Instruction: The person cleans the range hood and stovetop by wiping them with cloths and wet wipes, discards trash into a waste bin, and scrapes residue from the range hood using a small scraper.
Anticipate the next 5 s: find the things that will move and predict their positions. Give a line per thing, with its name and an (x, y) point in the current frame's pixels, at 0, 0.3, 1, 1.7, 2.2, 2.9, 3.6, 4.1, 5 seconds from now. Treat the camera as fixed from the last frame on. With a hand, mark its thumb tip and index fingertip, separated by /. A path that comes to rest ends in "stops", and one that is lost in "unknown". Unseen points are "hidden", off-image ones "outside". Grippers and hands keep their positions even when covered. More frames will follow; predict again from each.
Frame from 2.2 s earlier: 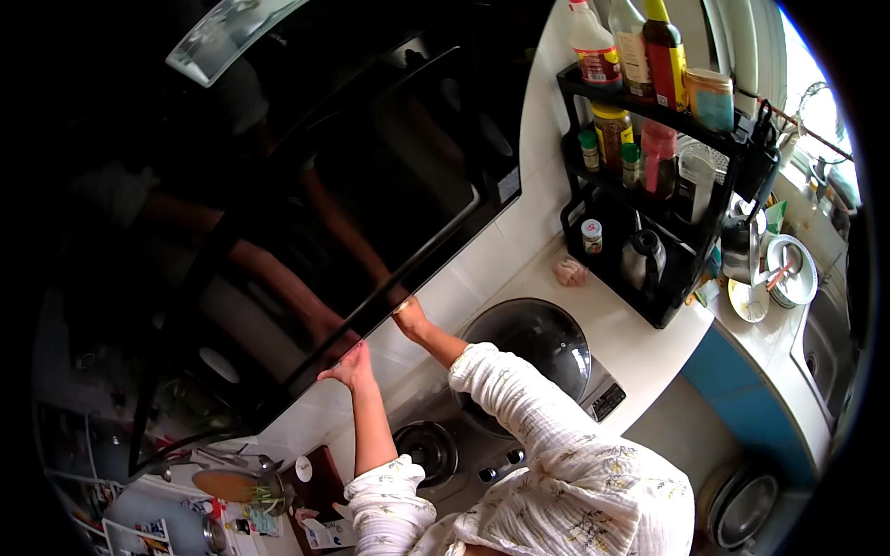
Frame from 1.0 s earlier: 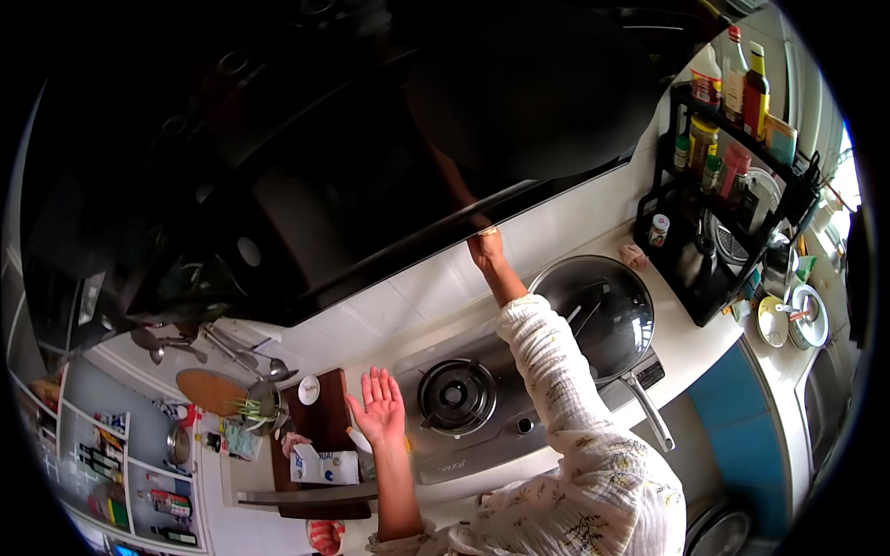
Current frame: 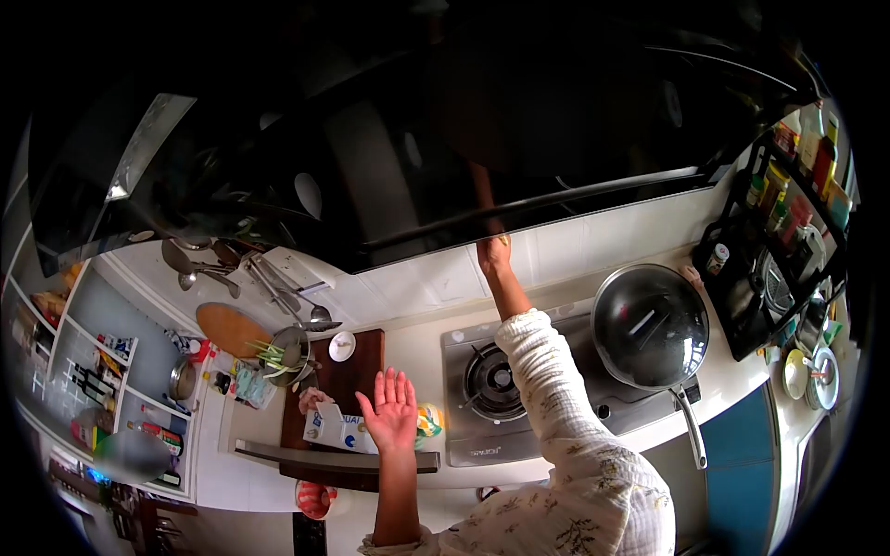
brown-stained crumpled wipe: (495, 238) (468, 246) (360, 367) (350, 441) (286, 516) (280, 508) hidden hidden hidden
left hand: (355, 393)/(378, 373) (347, 395)/(369, 376) (349, 406)/(336, 381) (342, 447)/(343, 439) (285, 521)/(283, 518) (278, 513)/(280, 513) (301, 503)/(296, 504) (310, 507)/(311, 509) (305, 508)/(305, 508)
right hand: (491, 218)/(488, 209) (458, 226)/(455, 218) (358, 371)/(350, 354) (358, 445)/(356, 435) (293, 518)/(287, 511) (289, 507)/(287, 503) (335, 489)/(340, 488) (332, 486)/(335, 487) (322, 478)/(329, 475)

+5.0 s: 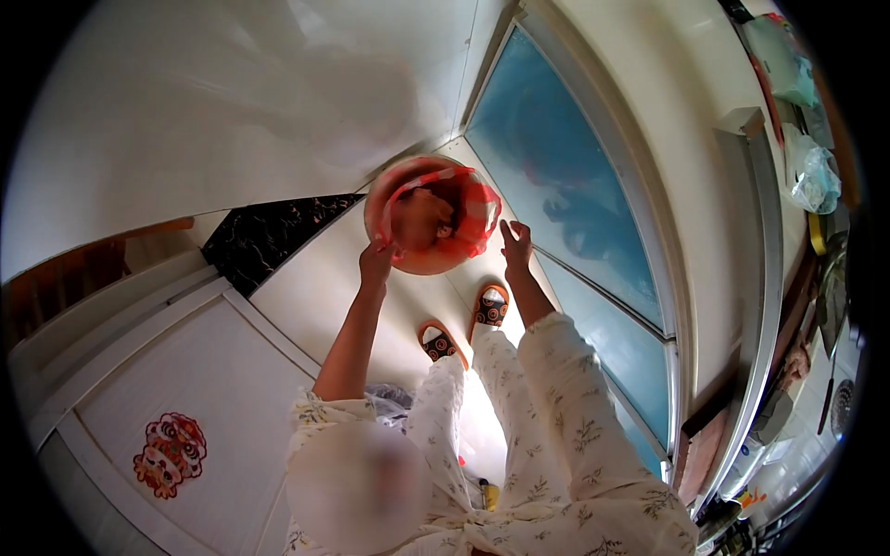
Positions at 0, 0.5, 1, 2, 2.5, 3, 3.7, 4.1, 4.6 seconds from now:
red striped plastic trash bag: (435, 217) (421, 224) (398, 242) (377, 250) (422, 231) (427, 236) stops
left hand: (396, 244)/(397, 246) (394, 244)/(394, 238) (476, 302)/(439, 263) (421, 264)/(406, 255) (401, 269)/(398, 270) (396, 288)/(385, 279) outside/(695, 555) (755, 521)/(765, 514) (773, 477)/(779, 477)
right hand: (500, 221)/(510, 223) (457, 220)/(453, 222) (478, 258)/(473, 251) (422, 227)/(424, 230) (474, 207)/(477, 206) (470, 264)/(480, 240) (752, 526)/(762, 517) (758, 473)/(758, 471) (776, 478)/(770, 473)

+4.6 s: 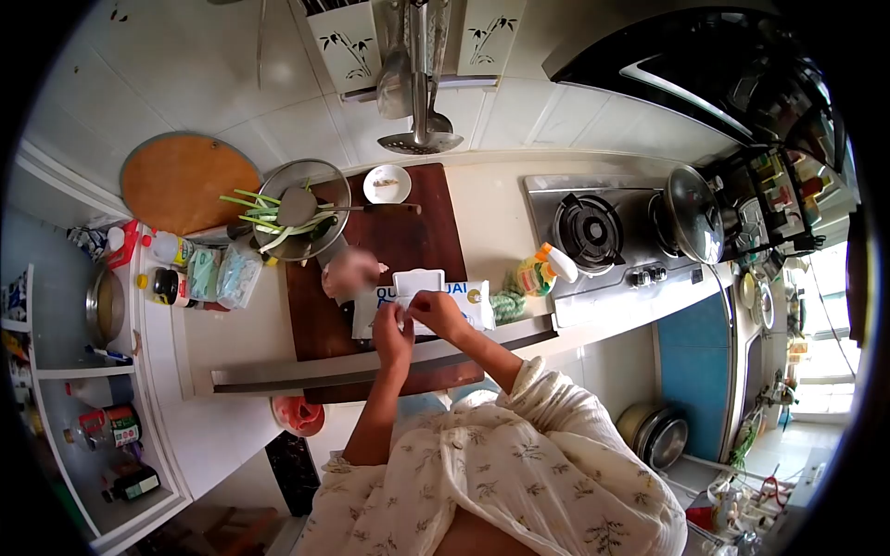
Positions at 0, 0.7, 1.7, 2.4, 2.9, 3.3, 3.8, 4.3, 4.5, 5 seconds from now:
white wet wipe: (406, 313) (405, 313) (475, 279) (579, 290) (651, 277) (651, 150) (621, 179) (585, 180) (618, 166) (577, 180)
left hand: (407, 313)/(400, 312) (395, 316)/(392, 317) (409, 317)/(405, 314) (547, 297)/(546, 291) (644, 276)/(643, 264) (571, 276)/(564, 268) (530, 295)/(523, 291) (526, 292)/(521, 290) (515, 296)/(510, 294) (510, 291)/(508, 287)
right hand: (409, 309)/(416, 308) (418, 314)/(417, 310) (482, 292)/(477, 272) (607, 280)/(604, 262) (649, 279)/(645, 254) (649, 163)/(650, 151) (620, 183)/(627, 175) (590, 178)/(595, 172) (617, 173)/(621, 170) (579, 186)/(587, 175)

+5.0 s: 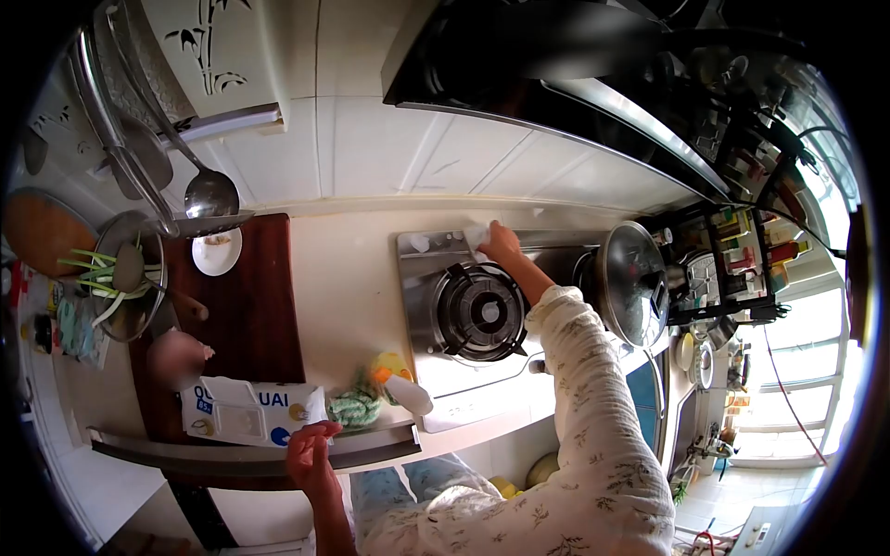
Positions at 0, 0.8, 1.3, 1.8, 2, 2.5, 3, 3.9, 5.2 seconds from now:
white wet wipe: (477, 238) (446, 214) (402, 241) (505, 216) (438, 215) (341, 275) (365, 286) (317, 231) (347, 306)
yellow spray bottle with white nozzle: (396, 382) (396, 382) (396, 382) (396, 382) (396, 382) (396, 382) (396, 382) (343, 354) (246, 293)
left hand: (323, 437)/(320, 431) (298, 444)/(298, 438) (303, 428)/(302, 422) (281, 431)/(282, 426) (290, 425)/(289, 418) (372, 415)/(344, 386) (412, 438)/(365, 411) (361, 365)/(322, 325) (266, 332)/(215, 307)
right hand: (478, 247)/(492, 232) (453, 219)/(452, 211) (404, 254)/(411, 240) (505, 221)/(510, 217) (441, 225)/(444, 217) (359, 292)/(348, 286) (385, 306)/(374, 295) (331, 239)/(319, 229) (368, 323)/(360, 318)

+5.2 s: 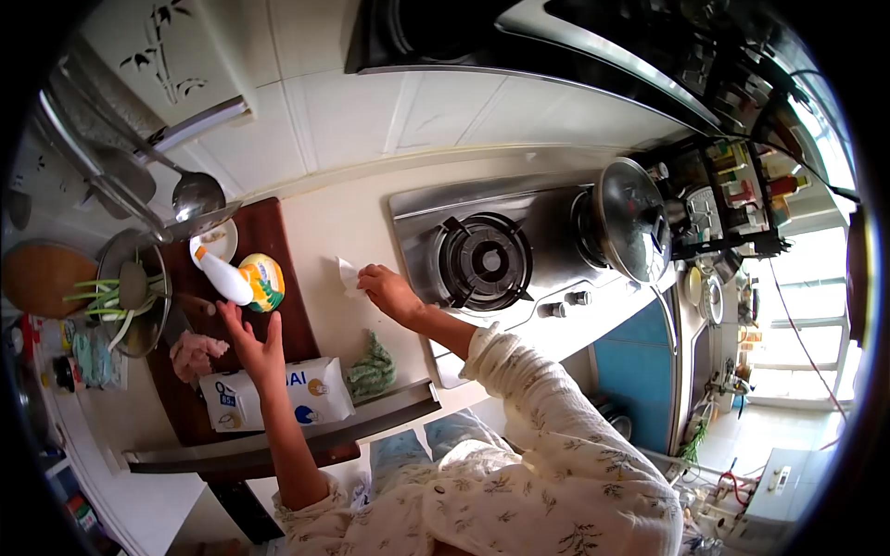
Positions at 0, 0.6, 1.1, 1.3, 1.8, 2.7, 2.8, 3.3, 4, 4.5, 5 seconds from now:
white wet wipe: (349, 275) (448, 202) (519, 199) (472, 195) (533, 239) (563, 178) (560, 172) (541, 225) (553, 193) (565, 195) (540, 244)
left hand: (272, 315)/(221, 301) (326, 351)/(289, 330) (396, 345)/(366, 326) (409, 341)/(380, 321) (424, 340)/(402, 315) (423, 345)/(402, 324) (421, 347)/(401, 328) (419, 349)/(402, 327) (437, 353)/(423, 330) (448, 355)/(436, 332) (458, 365)/(448, 341)
right hand: (372, 289)/(363, 285) (457, 201)/(447, 200) (522, 203)/(517, 198) (489, 195)/(479, 201) (545, 246)/(545, 238) (571, 176)/(575, 167) (566, 175)/(568, 169) (556, 220)/(554, 208) (561, 214)/(556, 200) (569, 218)/(566, 201) (544, 271)/(539, 256)

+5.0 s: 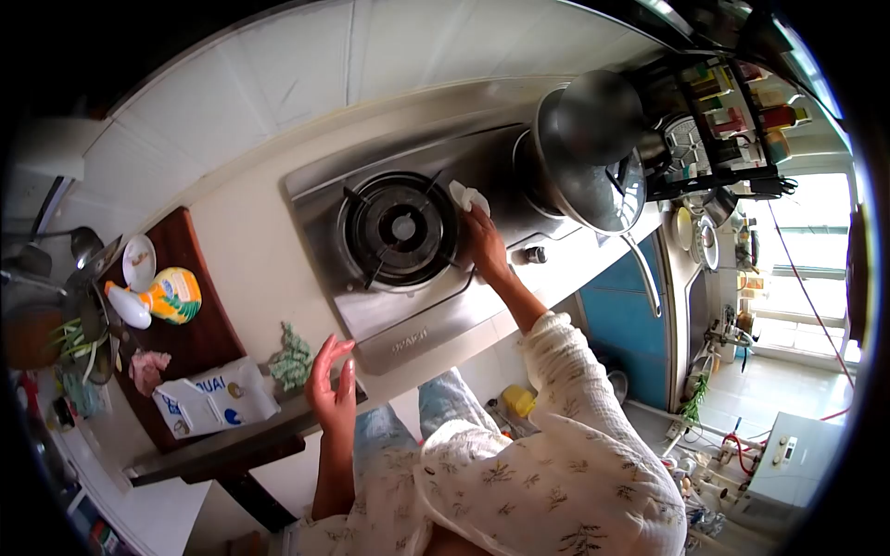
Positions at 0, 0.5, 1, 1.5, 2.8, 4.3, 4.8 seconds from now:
white wet wipe: (467, 199) (445, 283) (361, 287) (325, 287) (306, 202) (261, 296) (278, 290)
left hand: (350, 363)/(332, 337) (325, 379)/(307, 352) (300, 383)/(283, 358) (289, 363)/(272, 340) (298, 205)/(301, 192) (217, 302)/(227, 293) (268, 303)/(263, 282)
right hand: (475, 230)/(468, 212) (442, 313)/(439, 292) (362, 316)/(354, 295) (338, 296)/(329, 278) (423, 313)/(413, 309) (281, 266)/(278, 266) (283, 255)/(281, 243)

